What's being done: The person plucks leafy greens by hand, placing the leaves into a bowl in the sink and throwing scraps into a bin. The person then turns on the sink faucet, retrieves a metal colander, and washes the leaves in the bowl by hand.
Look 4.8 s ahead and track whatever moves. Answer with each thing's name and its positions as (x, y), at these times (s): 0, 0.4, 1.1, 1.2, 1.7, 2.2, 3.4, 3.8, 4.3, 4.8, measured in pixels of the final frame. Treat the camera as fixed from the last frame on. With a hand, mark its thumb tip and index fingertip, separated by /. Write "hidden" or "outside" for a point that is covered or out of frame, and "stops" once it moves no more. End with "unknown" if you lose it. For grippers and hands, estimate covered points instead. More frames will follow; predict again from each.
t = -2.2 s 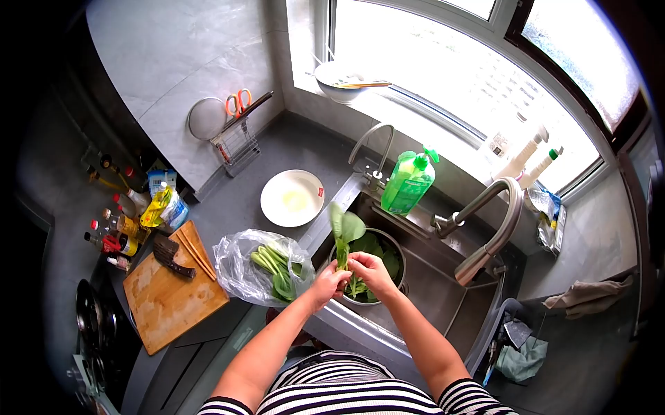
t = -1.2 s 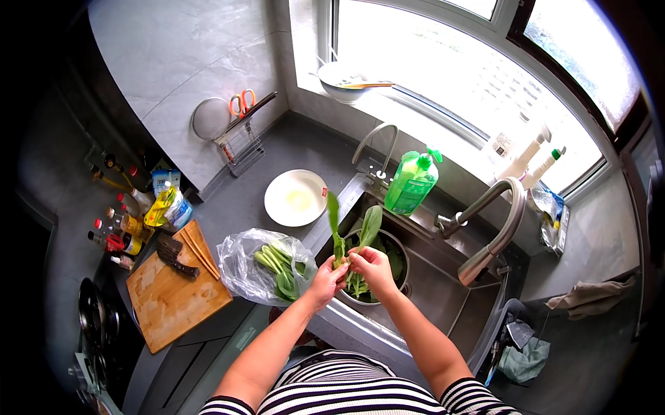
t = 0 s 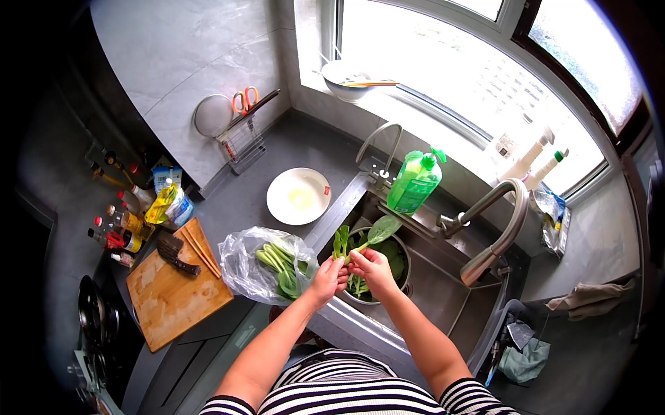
leafy green stalk: (341, 247) (340, 244) (337, 249) (337, 249) (333, 247) (349, 252) (344, 250) (351, 252) stops
left hand: (342, 258)/(347, 264) (344, 254)/(349, 262) (342, 255)/(345, 264) (341, 255)/(344, 264) (343, 251)/(345, 259) (354, 261)/(353, 266) (339, 251)/(344, 253) (348, 252)/(356, 252) (352, 253)/(359, 257) (352, 248)/(358, 255)
right hand: (353, 253)/(351, 254) (373, 245)/(370, 248) (353, 253)/(352, 251) (356, 252)/(354, 251) (380, 247)/(378, 243) (360, 250)/(356, 247) (363, 252)/(366, 248) (362, 257)/(363, 243) (365, 258)/(365, 255) (366, 263)/(366, 260)

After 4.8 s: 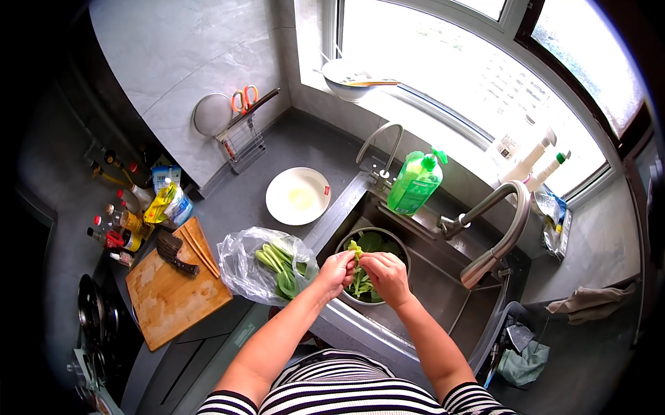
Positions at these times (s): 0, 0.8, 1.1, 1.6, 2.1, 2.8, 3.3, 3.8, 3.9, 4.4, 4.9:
leafy green stalk: (354, 252) (317, 290) (248, 324) hidden hidden hidden hidden hidden hidden hidden hidden
leafy green stalk: hidden hidden hidden hidden (259, 262) (267, 280) (259, 278) (245, 264) (236, 256) (266, 245) (326, 239)
left hand: (352, 249)/(357, 256) (319, 274)/(325, 280) (247, 310)/(250, 308) (241, 318)/(244, 311) (239, 290)/(246, 278) (254, 268)/(256, 263) (237, 271)/(242, 278) (226, 283)/(230, 284) (221, 282)/(226, 283) (281, 289)/(285, 279) (351, 273)/(352, 272)
right hand: (365, 264)/(365, 262) (336, 287)/(332, 278) (264, 317)/(255, 308) (253, 324)/(247, 316) (269, 280)/(271, 272) (279, 287)/(280, 283) (278, 288)/(280, 279) (277, 300)/(285, 278) (286, 294)/(296, 275) (282, 280)/(284, 279) (368, 269)/(367, 269)

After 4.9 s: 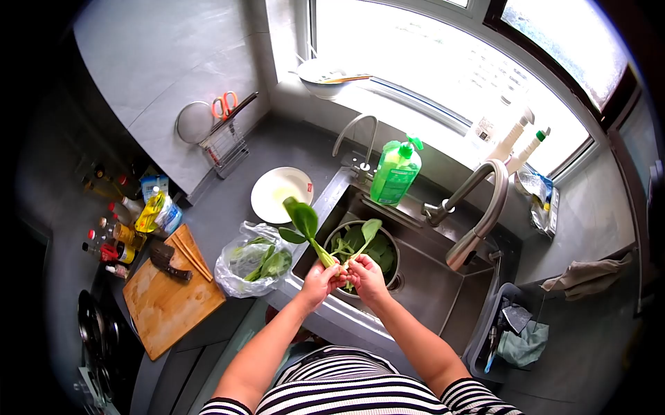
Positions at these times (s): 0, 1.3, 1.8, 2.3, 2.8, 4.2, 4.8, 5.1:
leafy green stalk: (310, 232) (317, 236) (306, 221) (327, 230) (321, 230) (312, 228) (330, 231) (325, 232)
left hand: (336, 265)/(338, 263) (332, 265)/(334, 270) (318, 255)/(322, 263) (330, 263)/(332, 263) (326, 256)/(331, 259) (321, 256)/(328, 257) (332, 260)/(336, 264) (330, 257)/(336, 261)
right hand: (353, 259)/(352, 259) (330, 258)/(329, 259) (357, 245)/(354, 249) (336, 251)/(336, 251) (344, 247)/(341, 248) (353, 254)/(359, 253) (336, 250)/(341, 249) (337, 260)/(339, 257)

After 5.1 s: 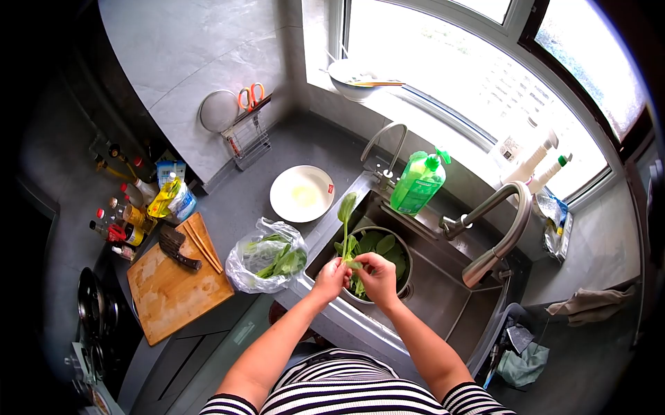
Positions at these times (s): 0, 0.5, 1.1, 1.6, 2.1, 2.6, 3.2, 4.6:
leafy green stalk: (346, 237) (355, 241) (344, 255) (343, 254) (343, 258) (343, 255) (350, 257) (345, 253)
left hand: (347, 262)/(352, 267) (352, 272)/(344, 269) (345, 264)/(347, 267) (345, 264)/(345, 260) (343, 262)/(347, 255) (336, 255)/(342, 252) (350, 261)/(352, 256) (337, 254)/(342, 251)
right hand: (356, 266)/(358, 263) (358, 263)/(364, 255) (354, 269)/(353, 266) (373, 269)/(380, 263) (359, 262)/(358, 258) (355, 275)/(353, 270) (361, 258)/(361, 256) (377, 261)/(378, 256)

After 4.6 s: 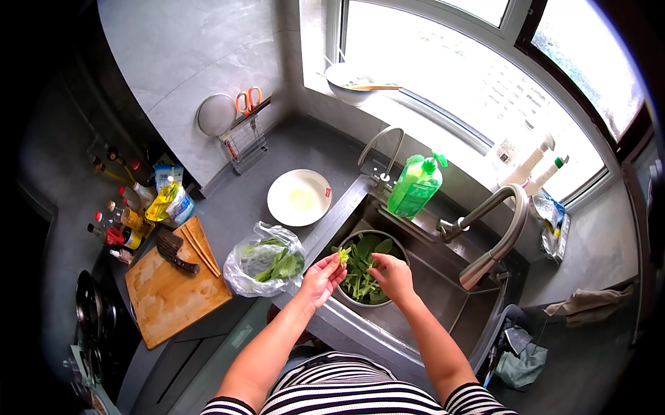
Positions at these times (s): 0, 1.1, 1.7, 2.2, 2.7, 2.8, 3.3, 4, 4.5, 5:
leafy green stalk: (343, 256) (336, 256) (299, 290) hidden hidden hidden hidden hidden hidden hidden
leafy green stalk: hidden hidden hidden (247, 284) (255, 277) (255, 272) (262, 248) (306, 248) (266, 264) (204, 276)
left hand: (335, 258)/(339, 255) (328, 259)/(332, 256) (292, 293)/(294, 287) (243, 310)/(240, 298) (246, 297)/(236, 287) (249, 295)/(236, 285) (258, 274)/(264, 272) (332, 279)/(324, 261) (286, 291)/(279, 276) (223, 292)/(222, 286)
right hand: (374, 265)/(375, 260) (363, 266)/(363, 263) (315, 284)/(313, 278) (258, 275)/(257, 272) (268, 273)/(265, 269) (269, 269)/(267, 265) (279, 267)/(275, 251) (331, 267)/(335, 264) (303, 273)/(307, 248) (264, 278)/(266, 254)

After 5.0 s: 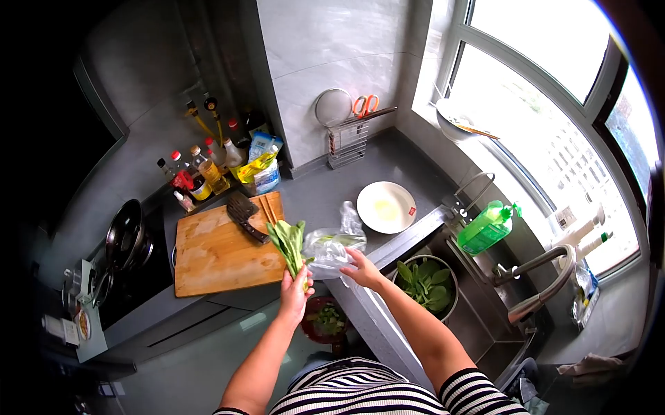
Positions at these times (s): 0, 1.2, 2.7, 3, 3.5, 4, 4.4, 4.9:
leafy green stalk: (290, 247) (446, 248) (432, 251) (425, 252) (417, 248) (427, 256) (426, 253) (410, 247)
left hand: (304, 267)/(303, 262) (436, 269)/(436, 268) (419, 277)/(422, 277) (410, 271)/(417, 272) (409, 272)/(412, 266) (416, 273)/(418, 276) (414, 272)/(417, 276) (411, 269)/(410, 270)
right hand: (338, 268)/(345, 248) (445, 267)/(447, 262) (426, 272)/(427, 270) (427, 270)/(425, 269) (429, 272)/(428, 270) (429, 275)/(430, 270) (431, 267)/(426, 269) (432, 274)/(433, 273)

